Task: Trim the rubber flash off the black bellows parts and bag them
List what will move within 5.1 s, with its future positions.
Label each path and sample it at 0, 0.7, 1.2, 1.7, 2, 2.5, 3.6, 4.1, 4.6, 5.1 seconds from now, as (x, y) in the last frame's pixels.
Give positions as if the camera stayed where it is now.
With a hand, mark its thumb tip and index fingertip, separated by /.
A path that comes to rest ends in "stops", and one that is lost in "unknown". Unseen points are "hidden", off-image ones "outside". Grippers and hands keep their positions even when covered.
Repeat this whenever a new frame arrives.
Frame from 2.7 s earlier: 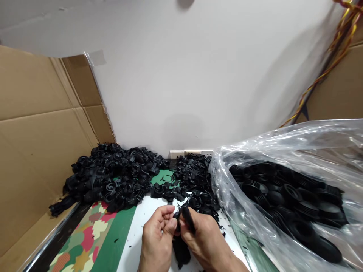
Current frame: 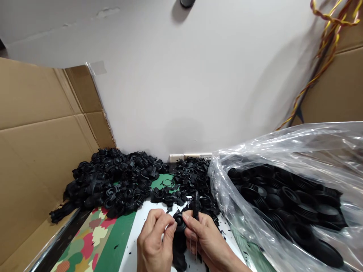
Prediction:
black rubber bellows: (179, 221) (177, 227) (177, 224) (178, 223) (176, 221) (175, 223) (174, 222) (174, 222) (171, 225) (174, 226)
left hand: (174, 220)/(178, 226) (168, 225)/(175, 234) (162, 217)/(164, 232) (178, 233)/(174, 206) (176, 228)/(172, 213) (176, 232)/(176, 215) (176, 228)/(171, 214) (175, 226)/(173, 215) (172, 226)/(175, 223) (176, 225)/(178, 226)
right hand: (183, 210)/(187, 223) (178, 218)/(181, 233) (181, 214)/(185, 226) (184, 212)/(186, 225) (185, 209)/(185, 215) (178, 216)/(182, 230) (182, 215)/(186, 229) (182, 214)/(188, 229) (180, 215)/(186, 234) (180, 212)/(189, 227)

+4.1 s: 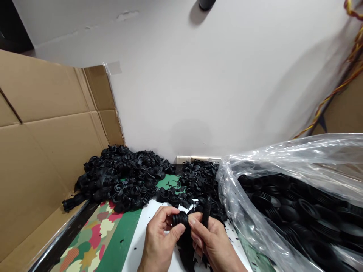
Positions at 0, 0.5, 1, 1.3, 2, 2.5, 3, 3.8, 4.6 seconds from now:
black-handled tweezers: (205, 217) (203, 219) (204, 216) (229, 205) (215, 217) (222, 210) (215, 206) (203, 217) (206, 214)
black rubber bellows: (180, 221) (178, 224) (180, 225) (176, 226) (177, 226) (178, 229) (179, 223) (181, 219) (182, 222)
left hand: (181, 225)/(180, 214) (178, 225)/(182, 222) (182, 224)/(184, 226) (180, 224)/(181, 226) (179, 224)/(184, 228) (183, 229)/(186, 231) (180, 225)/(181, 221) (187, 227)/(179, 210) (186, 227)/(183, 214)
right hand: (190, 214)/(194, 230) (188, 215)/(193, 234) (188, 212)/(196, 228) (210, 205)/(202, 200) (195, 220)/(193, 218) (206, 206)/(204, 209) (200, 205)/(202, 217) (186, 221)/(189, 229) (190, 219)/(197, 231)

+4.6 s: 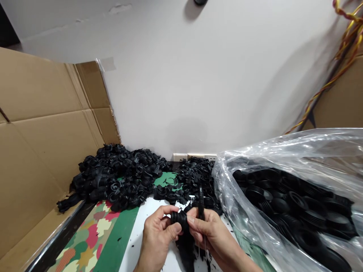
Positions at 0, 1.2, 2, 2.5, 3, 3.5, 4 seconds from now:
black-handled tweezers: (201, 210) (219, 210) (208, 225) (221, 197) (211, 208) (198, 215) (216, 209)
black rubber bellows: (179, 219) (174, 222) (172, 226) (176, 225) (176, 220) (180, 222) (177, 222)
left hand: (182, 224)/(179, 211) (178, 224)/(178, 222) (178, 226)/(181, 227) (181, 228)/(180, 223) (180, 226)/(176, 214) (181, 227)/(176, 219) (179, 228)/(177, 221)
right hand: (186, 215)/(193, 227) (200, 210)/(193, 206) (186, 224)/(183, 226) (207, 198)/(206, 208) (193, 212)/(192, 216) (184, 216)/(190, 228) (197, 213)/(193, 209)

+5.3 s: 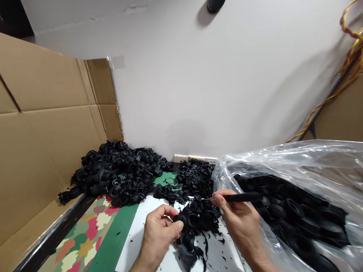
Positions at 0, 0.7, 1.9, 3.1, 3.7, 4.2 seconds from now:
black-handled tweezers: (234, 198) (199, 204) (199, 203) (199, 202) (200, 203) (210, 202)
left hand: (181, 222)/(176, 217) (184, 225)/(182, 213) (181, 217)/(178, 211) (185, 222)/(180, 215) stops
right hand: (216, 194)/(215, 197) (186, 205)/(191, 218) (186, 208)/(199, 218) (188, 205)/(198, 218) (190, 201)/(192, 216) (200, 198)/(193, 207)

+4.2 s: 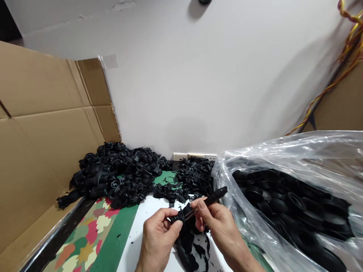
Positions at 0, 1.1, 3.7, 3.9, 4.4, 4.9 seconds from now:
black-handled tweezers: (209, 201) (222, 208) (293, 249) (231, 227) (185, 210) (184, 213)
black rubber bellows: (185, 242) (185, 242) (185, 242) (185, 243) (178, 223) (176, 214)
black rubber flash sheet: hidden hidden (192, 268) (191, 267) (182, 243) (185, 236)
left hand: (182, 222)/(179, 215) (183, 223)/(181, 219) (181, 210)/(185, 218) (177, 228)/(180, 230) (178, 211)/(167, 213) (177, 209)/(171, 203)
right hand: (198, 197)/(192, 207) (201, 203)/(200, 207) (263, 249)/(251, 264) (215, 228)/(211, 234) (183, 219)/(183, 221) (185, 219)/(185, 219)

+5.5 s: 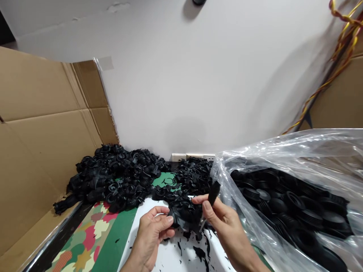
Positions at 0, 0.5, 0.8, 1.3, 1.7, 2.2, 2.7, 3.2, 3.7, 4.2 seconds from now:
black-handled tweezers: (211, 199) (206, 211) (203, 216) (220, 197) (217, 201) (191, 215) (196, 217) (189, 222) (216, 200) (187, 233)
black rubber bellows: (178, 216) (177, 220) (176, 219) (176, 219) (174, 214) (174, 214) (180, 218) (176, 224) (181, 224) (174, 225)
black rubber flash sheet: (191, 218) (187, 230) (185, 230) (195, 214) (192, 251) stops
left hand: (176, 217)/(168, 212) (180, 223)/(173, 218) (181, 223)/(172, 217) (176, 219)/(171, 215) (172, 214)/(168, 206) (175, 214)/(171, 209) (178, 215)/(176, 210) (183, 228)/(186, 218) (185, 233)/(183, 217) (182, 228)/(185, 217)
right hand: (202, 201)/(194, 203) (188, 214)/(189, 211) (187, 218)/(187, 217) (205, 197)/(205, 199) (201, 204)/(198, 206) (186, 214)/(183, 218) (189, 210)/(190, 224) (185, 218)/(187, 230) (207, 194)/(205, 198) (188, 222)/(180, 228)

